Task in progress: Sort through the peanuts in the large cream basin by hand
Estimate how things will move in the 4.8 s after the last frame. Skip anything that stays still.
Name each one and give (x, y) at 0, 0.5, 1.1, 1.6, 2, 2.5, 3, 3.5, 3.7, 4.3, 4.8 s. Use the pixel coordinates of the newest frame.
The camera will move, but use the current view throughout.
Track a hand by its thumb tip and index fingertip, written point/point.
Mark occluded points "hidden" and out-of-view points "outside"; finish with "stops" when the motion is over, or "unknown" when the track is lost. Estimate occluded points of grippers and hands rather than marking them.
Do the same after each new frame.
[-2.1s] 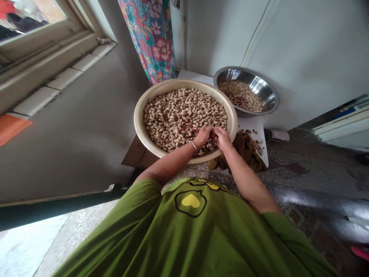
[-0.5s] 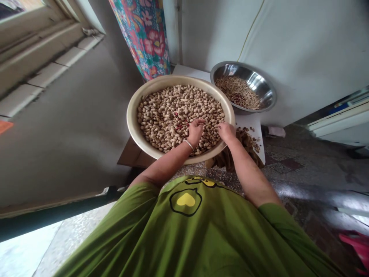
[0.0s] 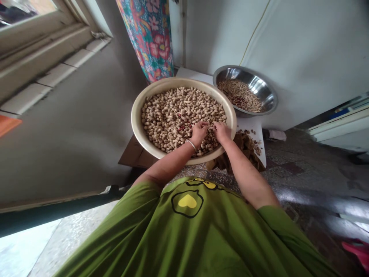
peanut pod: (214, 125) (211, 128) (213, 127) (249, 133) hidden hidden hidden hidden hidden hidden hidden
right hand: (214, 130)/(212, 128) (211, 128)/(212, 127) (216, 124)/(216, 126) (252, 128)/(251, 128) (219, 131)/(218, 130) (216, 124)/(215, 124) (215, 124)/(215, 127) (212, 129)/(211, 128) (212, 129)/(212, 128) (214, 127)/(215, 130) (212, 126)/(212, 129)

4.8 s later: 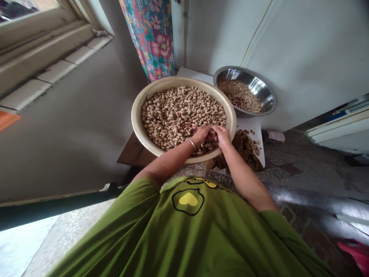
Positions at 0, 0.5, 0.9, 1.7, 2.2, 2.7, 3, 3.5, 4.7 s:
small handful of peanut pods: (212, 129) (210, 130) (222, 132) (217, 129) (215, 128) (215, 129) (214, 129) (214, 129) hidden
left hand: (212, 129)/(212, 133) (209, 132)/(213, 135) (213, 134)/(216, 130) (217, 129)/(218, 127) (214, 127)/(216, 129) (214, 127)/(213, 131) (213, 128)/(213, 130) (213, 129)/(214, 131) (204, 127)/(208, 125)
right hand: (212, 125)/(211, 128) (209, 128)/(209, 129) (224, 121)/(223, 125) (216, 124)/(217, 127) (214, 127)/(215, 131) (214, 127)/(216, 133) (213, 126)/(215, 131) (214, 124)/(214, 129) (230, 123)/(228, 124)

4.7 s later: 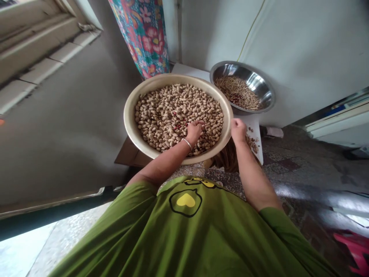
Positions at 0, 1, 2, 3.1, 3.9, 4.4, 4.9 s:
small handful of peanut pods: hidden (209, 128) (212, 130) (214, 131) (216, 133) (212, 128) (211, 126)
left hand: (201, 127)/(204, 124) (210, 125)/(212, 128) (213, 126)/(213, 132) (204, 123)/(206, 125) (202, 132)/(200, 132) (207, 125)/(207, 127) (210, 125)/(210, 125)
right hand: (227, 122)/(225, 123) (209, 126)/(207, 125) (208, 126)/(208, 129) (215, 122)/(214, 125) (217, 122)/(217, 126) (212, 124)/(213, 125) (210, 126)/(211, 124)

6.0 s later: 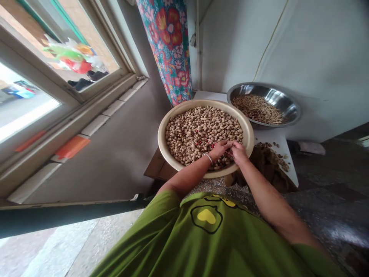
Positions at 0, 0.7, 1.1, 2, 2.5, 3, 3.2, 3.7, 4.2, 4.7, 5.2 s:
left hand: (236, 142)/(235, 146) (228, 142)/(233, 146) (229, 144)/(232, 145) (220, 141)/(223, 139) (221, 140)/(224, 139) (225, 140)/(228, 139) (230, 142)/(234, 143) (235, 146)/(237, 145) (230, 142)/(235, 144) (228, 147)/(233, 143) (228, 148)/(230, 145)

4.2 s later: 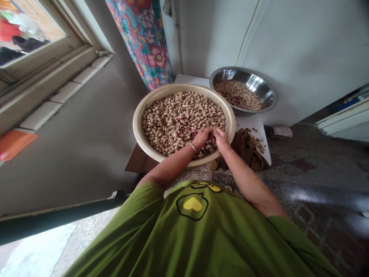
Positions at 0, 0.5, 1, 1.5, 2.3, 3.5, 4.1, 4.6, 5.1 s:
small handful of peanut pods: (212, 131) (211, 129) (210, 130) (218, 133) (214, 129) (214, 131) (216, 131) (244, 128) hidden
left hand: (212, 130)/(217, 131) (211, 135)/(215, 130) (210, 136)/(212, 132) (202, 128)/(205, 127) (208, 129)/(210, 128) (211, 135)/(216, 129) (215, 129)/(217, 129) (210, 124)/(211, 128) (193, 118)/(195, 123)
right hand: (211, 128)/(210, 131) (213, 124)/(213, 130) (209, 125)/(211, 130) (219, 127)/(218, 127) (213, 124)/(213, 131) (210, 130)/(213, 132) (215, 126)/(215, 128) (244, 122)/(246, 124) (230, 118)/(229, 120)

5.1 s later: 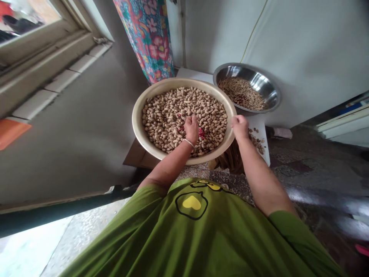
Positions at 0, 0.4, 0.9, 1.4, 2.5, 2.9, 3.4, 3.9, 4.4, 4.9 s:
small handful of peanut pods: hidden hidden (208, 127) (211, 127) (212, 128) (213, 128) (218, 129) (218, 130) (218, 131) (214, 127)
left hand: (195, 116)/(197, 121) (198, 122)/(199, 119) (202, 123)/(203, 121) (211, 124)/(211, 127) (212, 126)/(213, 130) (213, 131)/(214, 131) (202, 124)/(203, 120) (201, 125)/(203, 124) (201, 130)/(200, 129) (212, 126)/(208, 127)
right hand: (233, 118)/(231, 119) (203, 131)/(206, 133) (206, 127)/(206, 128) (210, 126)/(211, 127) (212, 126)/(212, 127) (215, 121)/(214, 128) (219, 120)/(217, 125) (220, 121)/(218, 126) (217, 121)/(217, 126) (212, 127)/(213, 126)

